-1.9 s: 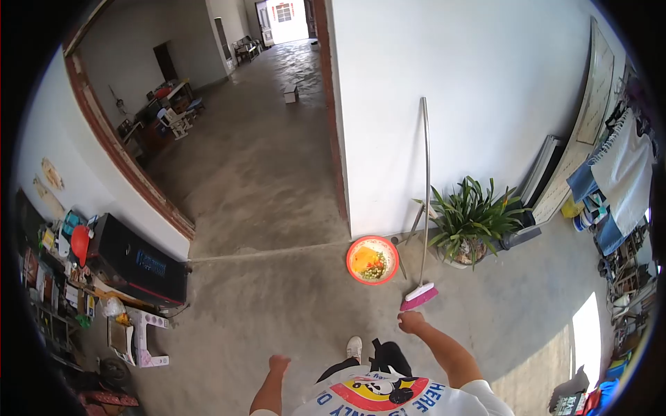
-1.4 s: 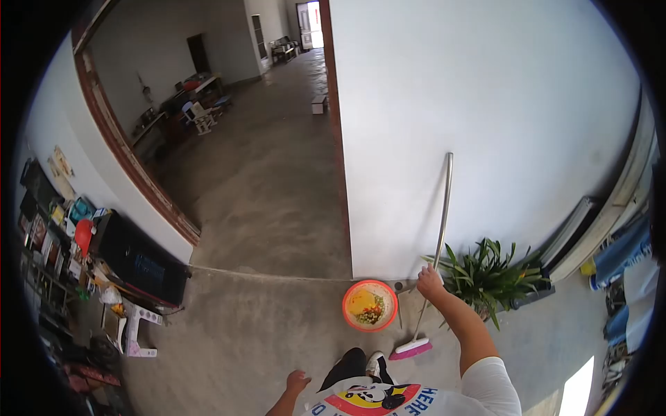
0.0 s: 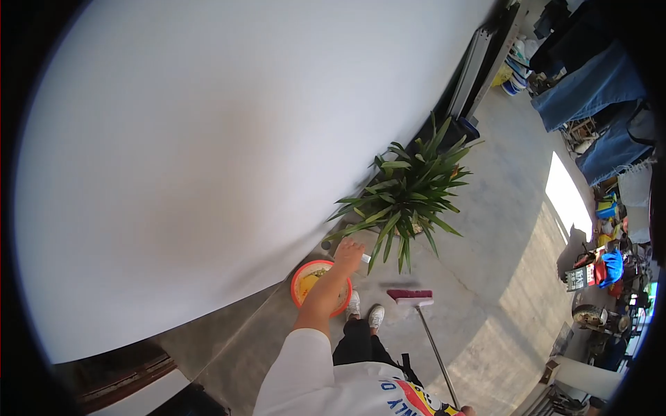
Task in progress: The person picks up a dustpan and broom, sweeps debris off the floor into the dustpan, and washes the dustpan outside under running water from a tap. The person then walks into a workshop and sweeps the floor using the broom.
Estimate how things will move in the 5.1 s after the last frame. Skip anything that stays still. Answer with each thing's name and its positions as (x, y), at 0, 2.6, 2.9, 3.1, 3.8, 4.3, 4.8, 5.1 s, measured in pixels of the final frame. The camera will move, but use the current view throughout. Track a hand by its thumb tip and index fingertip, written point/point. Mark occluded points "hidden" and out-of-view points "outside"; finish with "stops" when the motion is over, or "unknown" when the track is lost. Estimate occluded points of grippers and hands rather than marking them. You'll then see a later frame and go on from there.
pink broom with metal handle: (434, 348) (213, 295) (179, 272) (159, 256) (121, 210) (116, 208) (109, 193) (105, 195)
long-handled metal dustpan: (333, 250) (200, 398) (160, 372) (138, 354) (82, 281) (72, 258) (66, 234) (64, 220)
left hand: (358, 255)/(362, 246) outside unknown
right hand: (451, 409)/(457, 408) (200, 351)/(207, 349) unknown

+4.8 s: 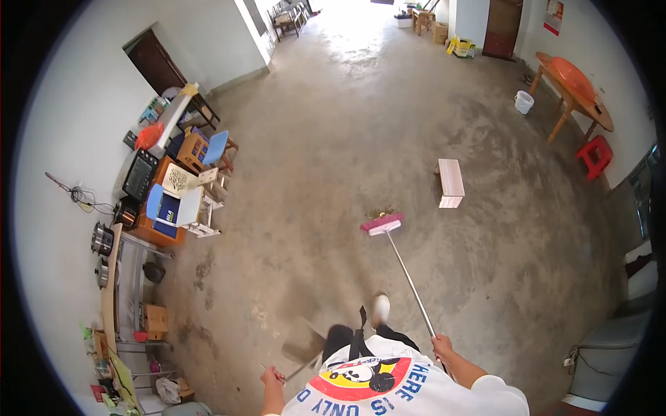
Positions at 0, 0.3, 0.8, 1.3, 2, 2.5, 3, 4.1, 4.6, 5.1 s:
pink broom with metal handle: (412, 286) (404, 276) (388, 242) (406, 210) (377, 220) (395, 200) (380, 208) (391, 197) (397, 197) (399, 198)
long-handled metal dustpan: (303, 343) (296, 287) (298, 218) (337, 186) (344, 176) (344, 178) (339, 174) (343, 176) stops
left hand: (273, 365)/(271, 367) (265, 310)/(264, 314) (291, 227)/(292, 233) (340, 192)/(338, 200) (361, 179)/(357, 184) (351, 183)/(347, 188) (356, 178)/(351, 183) (353, 182)/(349, 186) stops
right hand: (433, 340)/(432, 345) (429, 340)/(429, 348) (410, 300)/(412, 309) (414, 252)/(414, 256) (398, 255)/(402, 250) (417, 237)/(420, 232) (407, 242)/(411, 238) (418, 230)/(422, 227) (417, 231)/(423, 226) (429, 229)/(433, 225)

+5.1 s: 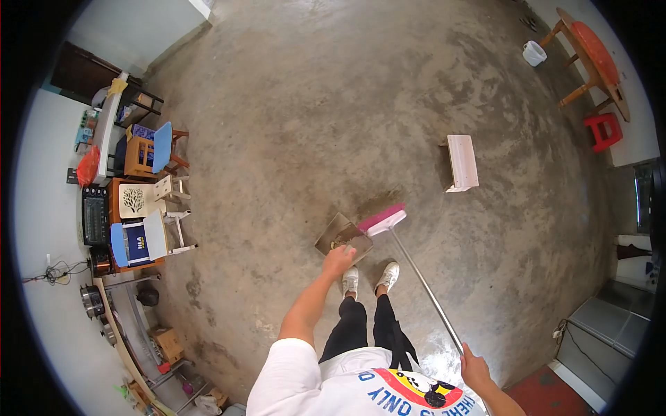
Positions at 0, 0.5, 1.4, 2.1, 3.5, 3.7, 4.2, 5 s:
pink broom with metal handle: (427, 288) (408, 287) (410, 354) outside outside outside outside outside
long-handled metal dustpan: (342, 237) (334, 238) (332, 268) (376, 365) outside outside outside outside
left hand: (354, 250)/(346, 248) (356, 248)/(348, 246) (318, 289)/(311, 292) (370, 357)/(365, 359) outside outside outside outside
right hand: (463, 360)/(467, 345) (437, 362)/(441, 342) outside/(389, 414) outside outside outside stops

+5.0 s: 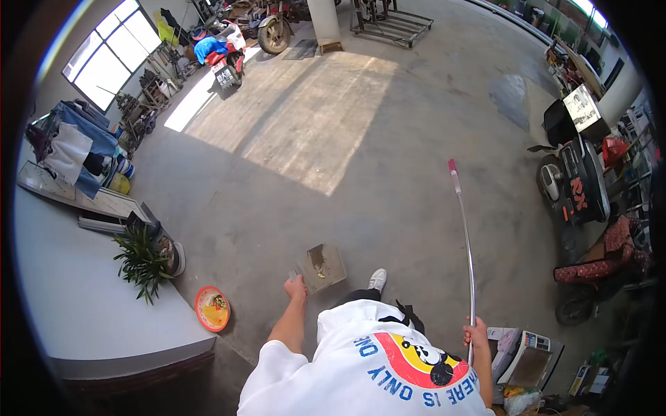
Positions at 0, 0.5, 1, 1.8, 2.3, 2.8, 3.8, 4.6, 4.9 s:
pink broom with metal handle: (469, 255) (506, 155) (505, 76) (491, 29) (492, 19) (492, 12) hidden hidden outside
long-handled metal dustpan: (322, 268) (397, 142) (423, 91) (448, 33) (458, 19) (465, 9) hidden hidden outside
left hand: (300, 275)/(300, 278) (374, 148)/(374, 150) (409, 85)/(408, 86) (439, 29)/(439, 30) unknown
right hand: (466, 329)/(468, 318) (516, 202)/(516, 198) (514, 99)/(513, 100) (501, 43)/(501, 44) unknown

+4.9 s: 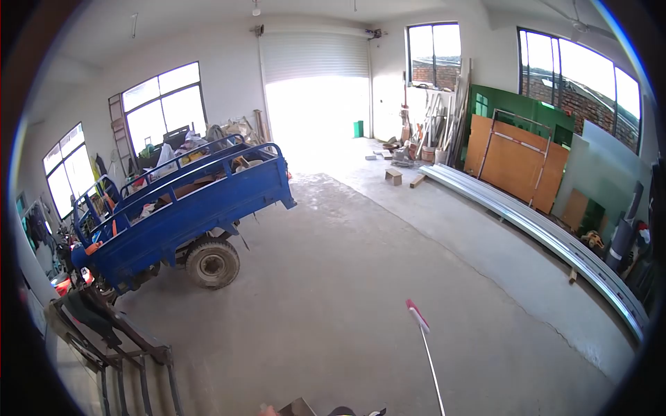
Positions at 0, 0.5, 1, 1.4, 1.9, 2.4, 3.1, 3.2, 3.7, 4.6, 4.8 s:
pink broom with metal handle: (431, 366) (403, 246) (402, 212) (378, 174) (374, 165) (361, 147) (352, 138) (352, 135) (337, 127) (327, 123) (321, 122)
long-handled metal dustpan: (297, 409) (327, 314) (337, 250) (341, 214) (339, 185) (338, 168) (331, 153) (329, 152) (323, 144) (313, 134) (310, 134)
left hand: (276, 403)/(275, 404) (305, 322)/(304, 324) (325, 252)/(325, 254) (330, 217)/(329, 219) (332, 185)/(332, 186) (333, 169)/(333, 170) (326, 153)/(326, 154) (326, 152)/(325, 153) (321, 144)/(321, 144) (310, 134)/(310, 135) (308, 134)/(308, 135)
right hand: (440, 410)/(439, 407) (423, 283)/(422, 282) (417, 229)/(417, 231) (393, 187)/(393, 187) (386, 171)/(386, 171) (374, 150)/(374, 151) (362, 139)/(362, 140) (360, 136)/(360, 137) (344, 129)/(344, 129) (333, 124)/(333, 124) (327, 123)/(327, 123)

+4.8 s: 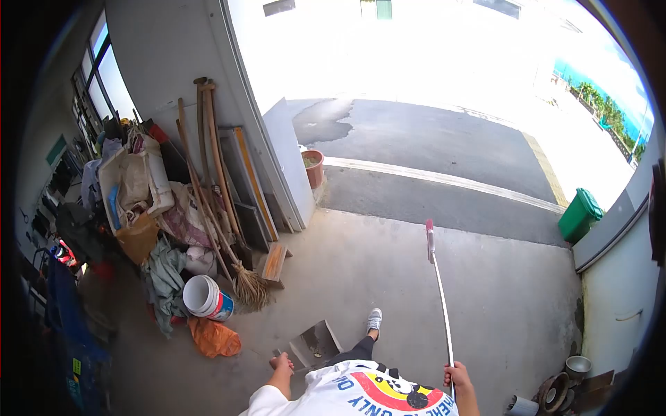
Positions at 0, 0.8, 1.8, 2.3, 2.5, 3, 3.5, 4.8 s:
pink broom with metal handle: (444, 309) (448, 192) (376, 133) (366, 111) (353, 104) (317, 100) (298, 124) (293, 137)
long-handled metal dustpan: (315, 344) (365, 205) (351, 171) (351, 168) (353, 171) (353, 166) (345, 167) (349, 143)
left hand: (287, 355)/(282, 356) (354, 216)/(353, 218) (354, 181)/(355, 184) (356, 175)/(359, 179) (354, 177)/(356, 184) (363, 171)/(365, 170) (358, 170)/(360, 170) (354, 146)/(356, 145)
right hand: (446, 370)/(447, 368) (473, 190)/(473, 189) (399, 114)/(399, 115) (374, 89)/(373, 89) (356, 82)/(355, 82) (315, 81)/(313, 81) (296, 101)/(296, 99) (408, 112)/(408, 115)

